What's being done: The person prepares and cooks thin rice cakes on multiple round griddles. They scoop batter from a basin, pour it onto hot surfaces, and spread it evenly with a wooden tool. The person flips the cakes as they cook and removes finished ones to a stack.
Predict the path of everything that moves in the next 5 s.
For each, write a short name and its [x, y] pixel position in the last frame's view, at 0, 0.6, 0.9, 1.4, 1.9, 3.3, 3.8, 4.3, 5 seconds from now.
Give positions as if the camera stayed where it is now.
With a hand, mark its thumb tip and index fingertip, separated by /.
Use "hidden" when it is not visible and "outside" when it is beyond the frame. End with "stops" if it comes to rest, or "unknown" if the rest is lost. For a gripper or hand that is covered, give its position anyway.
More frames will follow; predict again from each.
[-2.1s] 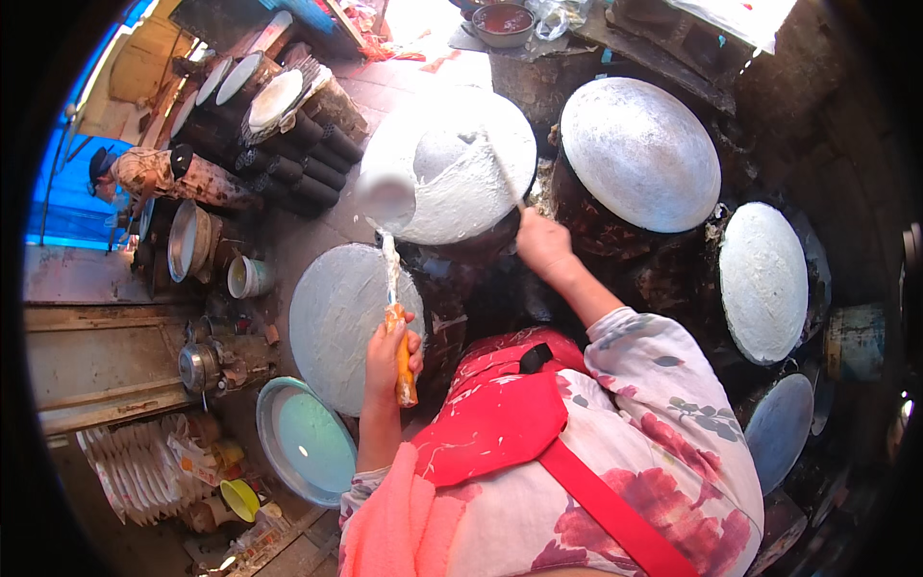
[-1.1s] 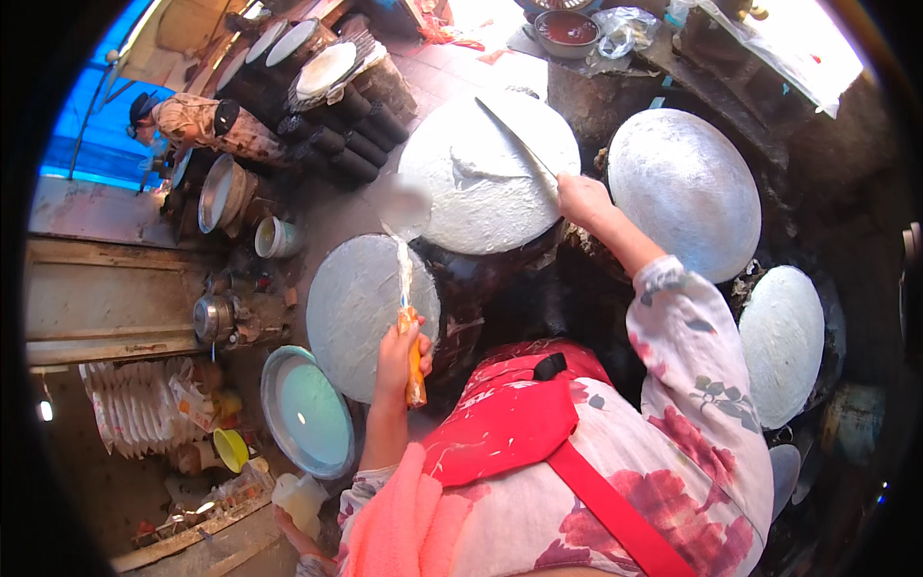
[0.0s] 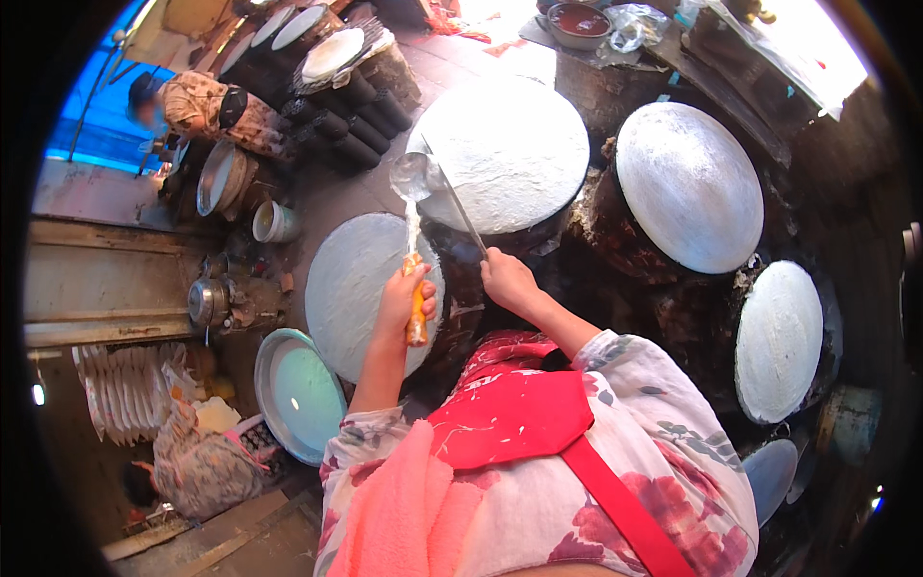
metal ladle with orange handle: [412, 242] [356, 239] [293, 343] [315, 429] [343, 425] [275, 459] [251, 411] [509, 179] [735, 213]
long flat wooden spreader: [457, 205] [480, 192] [491, 171] [481, 174] [371, 322] [336, 370] [405, 295] [643, 189] [734, 267]
left hand: [419, 264]/[428, 267] [347, 279]/[370, 261] [302, 374]/[315, 356] [331, 438]/[337, 439] [349, 440]/[352, 443] [281, 472]/[285, 469] [266, 420]/[278, 413] [477, 213]/[522, 216] [729, 237]/[724, 237]
right hand: [488, 263]/[494, 263] [537, 240]/[542, 240] [541, 219]/[551, 219] [532, 239]/[539, 248] [425, 381]/[433, 377] [388, 403]/[401, 413] [461, 349]/[468, 363] [640, 271]/[635, 267] [697, 307]/[688, 313]

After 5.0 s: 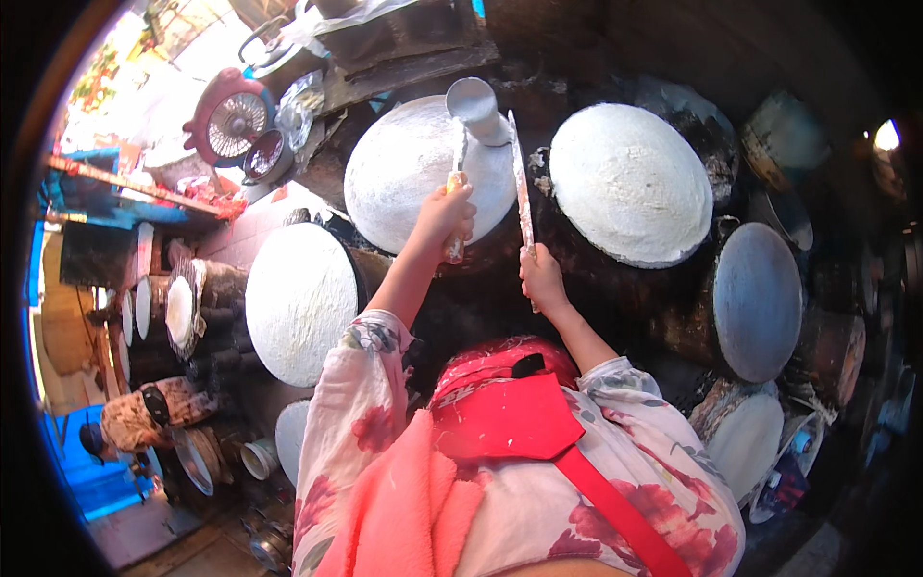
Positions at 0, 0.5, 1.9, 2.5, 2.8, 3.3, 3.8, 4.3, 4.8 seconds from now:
metal ladle with orange handle: [457, 164] [416, 160] [342, 231] [335, 275] [334, 275] [335, 300] [347, 317] [368, 309] [372, 312]
long flat wooden spreader: [521, 188] [509, 163] [470, 127] [409, 175] [410, 166] [423, 193] [435, 207] [464, 157] [498, 233]
left hand: [470, 188]/[472, 190] [425, 198]/[407, 184] [364, 267]/[347, 257] [359, 310]/[352, 307] [357, 308]/[352, 305] [362, 328]/[358, 326] [375, 344]/[372, 342] [394, 345]/[384, 339] [391, 352]/[368, 333]
right hand: [525, 251]/[526, 261] [514, 228]/[522, 230] [501, 177]/[503, 179] [477, 194]/[477, 195] [481, 185]/[478, 186] [498, 197]/[496, 194] [518, 197]/[516, 193] [540, 186]/[539, 184] [532, 285]/[533, 295]

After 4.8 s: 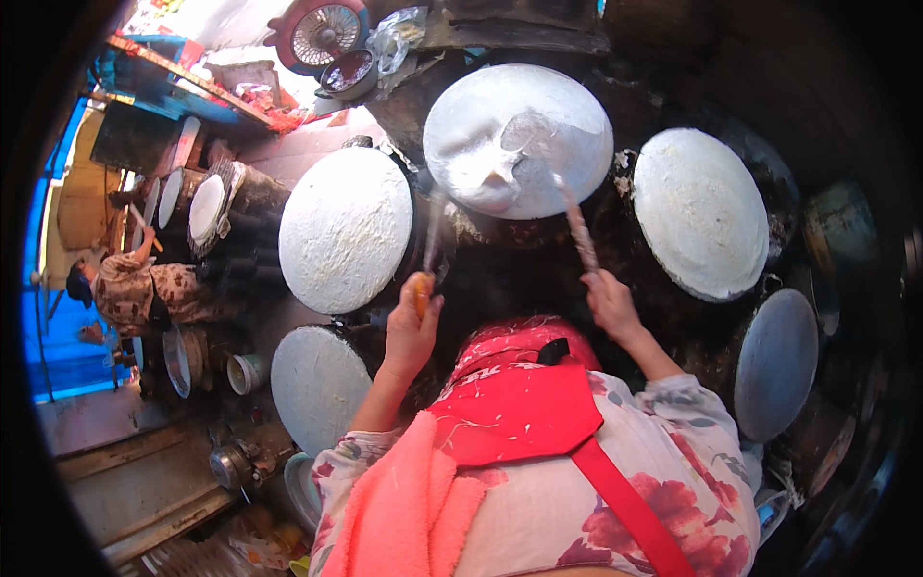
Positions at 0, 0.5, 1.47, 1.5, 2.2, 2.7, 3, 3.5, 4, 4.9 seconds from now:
metal ladle with orange handle: [431, 252] [385, 270] [421, 255] [423, 251] [430, 263] [441, 254] [445, 256] [443, 243] [448, 209] [407, 196]
long flat wooden spreader: [574, 216] [539, 230] [594, 200] [590, 199] [558, 118] [620, 154] [608, 146] [559, 149] [514, 175] [546, 106]
left hand: [437, 299]/[420, 273] [397, 311]/[403, 302] [421, 284]/[433, 286] [424, 281]/[436, 282] [431, 301]/[443, 300] [439, 293]/[453, 294] [439, 290]/[455, 294] [443, 276]/[451, 281] [455, 238]/[457, 239] [394, 223]/[420, 215]
right hand: [592, 277]/[587, 287] [546, 286]/[543, 290] [600, 260]/[599, 267] [599, 257]/[598, 264] [584, 174]/[583, 178] [613, 218]/[617, 223] [606, 208]/[610, 212] [593, 204]/[596, 206] [533, 238]/[541, 242] [566, 177]/[570, 185]

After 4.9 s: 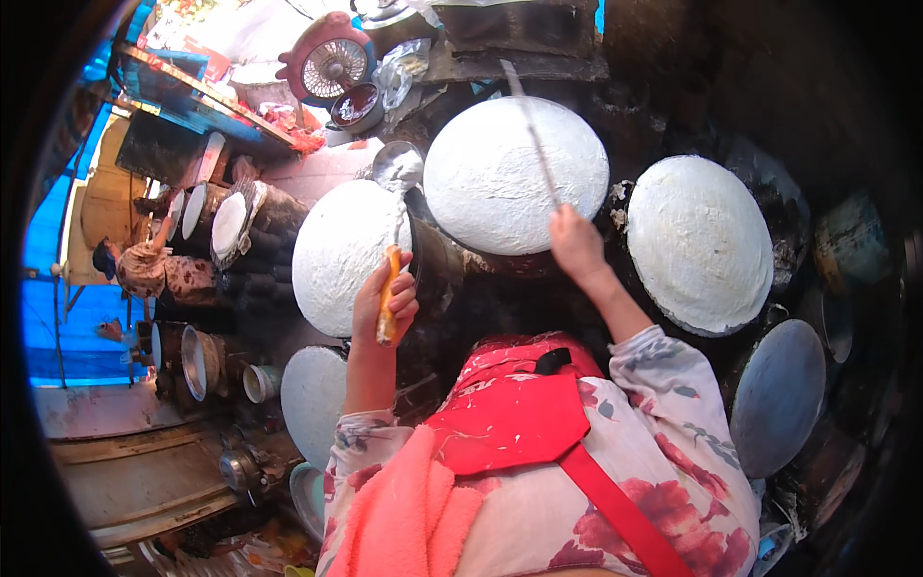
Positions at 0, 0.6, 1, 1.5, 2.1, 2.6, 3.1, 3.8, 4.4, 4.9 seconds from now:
metal ladle with orange handle: [397, 237] [373, 275] [361, 304] [373, 348] [436, 410] [385, 490] [360, 535] [373, 541] outside [327, 565]
long flat wooden spreader: [535, 141] [507, 267] [514, 281] [505, 331] [567, 366] [535, 404] [496, 465] [383, 509] outside [324, 512]
left hand: [384, 261]/[408, 254] [355, 306]/[381, 298] [351, 330]/[373, 328] [362, 367]/[384, 369] [420, 425]/[446, 429] [390, 514]/[406, 506] [369, 542]/[378, 541] [381, 550]/[386, 550] outside [336, 569]/[344, 565]
right hand: [554, 213]/[560, 220] [547, 315]/[555, 311] [549, 338]/[558, 339] [551, 399]/[560, 395] [579, 431]/[585, 434] [567, 446]/[577, 446] [540, 487]/[553, 481] [419, 521]/[432, 521] outside/[341, 571] [383, 533]/[397, 534]

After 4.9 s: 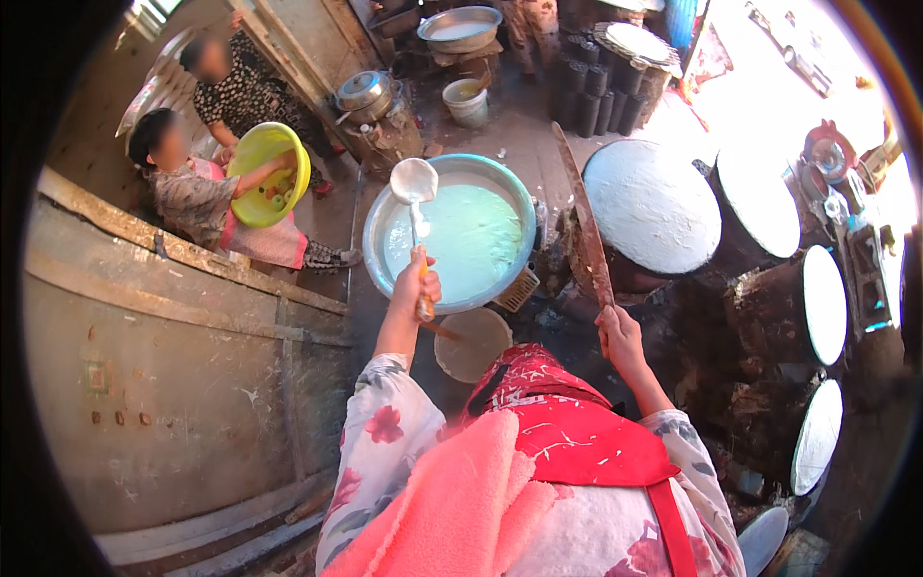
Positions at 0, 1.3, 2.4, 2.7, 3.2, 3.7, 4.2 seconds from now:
metal ladle with orange handle: [418, 235] [388, 130] [777, 237] [865, 372] [822, 533] [776, 565] [744, 569]
long flat wooden spreader: [586, 219] [629, 255] [765, 352] [779, 453] [749, 553] [713, 575] [715, 570]
left hand: [420, 252]/[433, 262] [369, 151]/[390, 158] [759, 236]/[767, 260] [858, 362]/[850, 380] [822, 523]/[812, 524] [778, 553]/[774, 550] [750, 548]/[750, 557]
right hand: [609, 308]/[600, 325] [628, 332]/[616, 347] [736, 399]/[724, 402] [753, 462]/[746, 458] [741, 532]/[738, 525] [717, 546]/[716, 540] [722, 537]/[715, 536]

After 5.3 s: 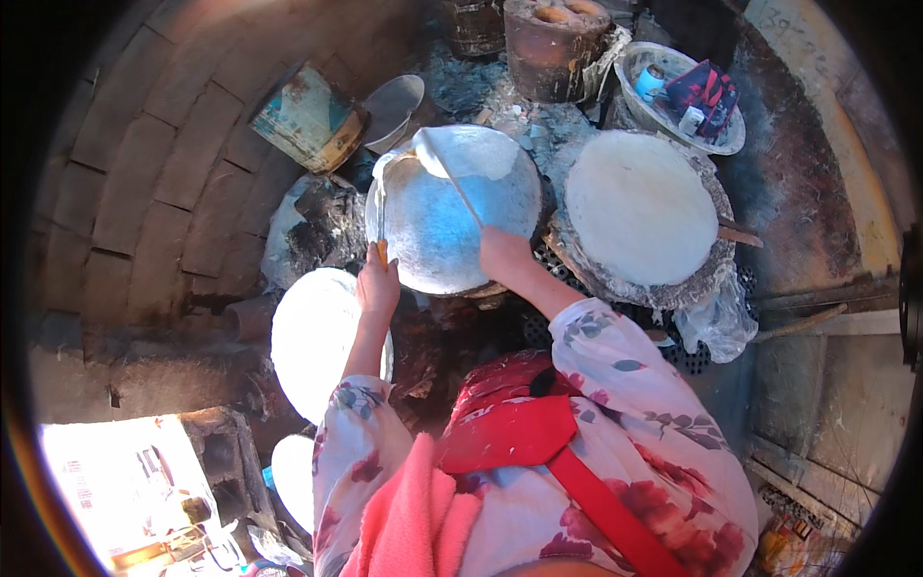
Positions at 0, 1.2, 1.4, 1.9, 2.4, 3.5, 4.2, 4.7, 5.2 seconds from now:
metal ladle with orange handle: [381, 224] [357, 311] [354, 309] [358, 332] [370, 350] [351, 328] [353, 332] [363, 321] [382, 301]
long flat wooden spreader: [454, 183] [441, 181] [428, 189] [434, 221] [446, 240] [437, 295] [490, 261] [464, 298] [525, 226]
left hand: [395, 261]/[372, 244] [380, 346]/[366, 340] [378, 345]/[372, 341] [382, 362]/[377, 357] [395, 377]/[393, 376] [372, 373]/[368, 355] [369, 376]/[373, 365] [377, 365]/[386, 360] [395, 337]/[403, 330]
right hand: [495, 244]/[497, 236] [505, 210]/[503, 206] [492, 212]/[489, 210] [509, 223]/[503, 221] [528, 227]/[522, 226] [468, 338]/[472, 339] [517, 323]/[519, 330] [520, 337]/[527, 340] [557, 269]/[563, 274]

